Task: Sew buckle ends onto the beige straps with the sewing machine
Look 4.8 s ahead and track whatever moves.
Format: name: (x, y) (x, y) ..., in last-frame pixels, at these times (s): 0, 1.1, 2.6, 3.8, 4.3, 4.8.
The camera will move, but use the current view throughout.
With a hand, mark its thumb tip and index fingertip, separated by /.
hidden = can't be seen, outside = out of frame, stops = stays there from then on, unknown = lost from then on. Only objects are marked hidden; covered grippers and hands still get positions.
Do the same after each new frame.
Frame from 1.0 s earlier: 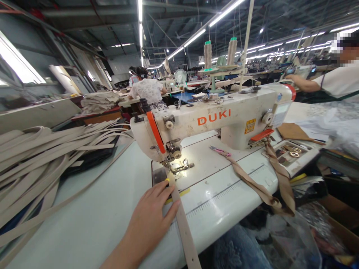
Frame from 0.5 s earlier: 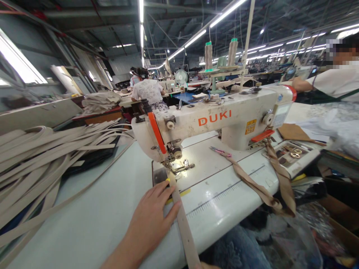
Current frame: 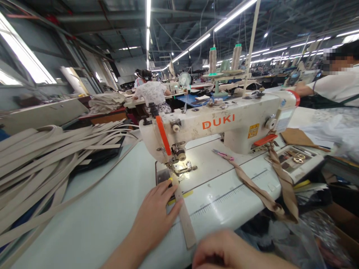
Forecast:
long beige strap: (181, 205) (174, 182) (172, 175) (172, 173) (164, 173) (164, 178)
left hand: (180, 200)/(177, 187) (173, 194)/(176, 188) (171, 181)/(174, 179) (165, 171)/(170, 173) (159, 176)/(159, 178) (156, 185)/(163, 180)
right hand: outside (181, 196)/(181, 195) (178, 179)/(177, 180) (178, 178)/(180, 181) (180, 175)/(180, 178) (177, 182)/(177, 180)

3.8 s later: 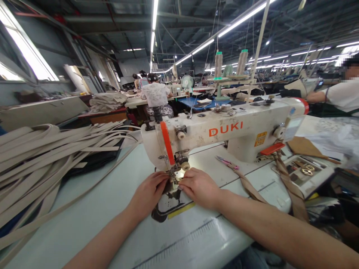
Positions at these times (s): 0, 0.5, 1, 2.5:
long beige strap: (173, 181) (165, 181) (164, 186) (172, 182)
left hand: (166, 179)/(171, 180) (159, 183)/(158, 185) (155, 194)/(163, 188) (167, 187)/(174, 185)

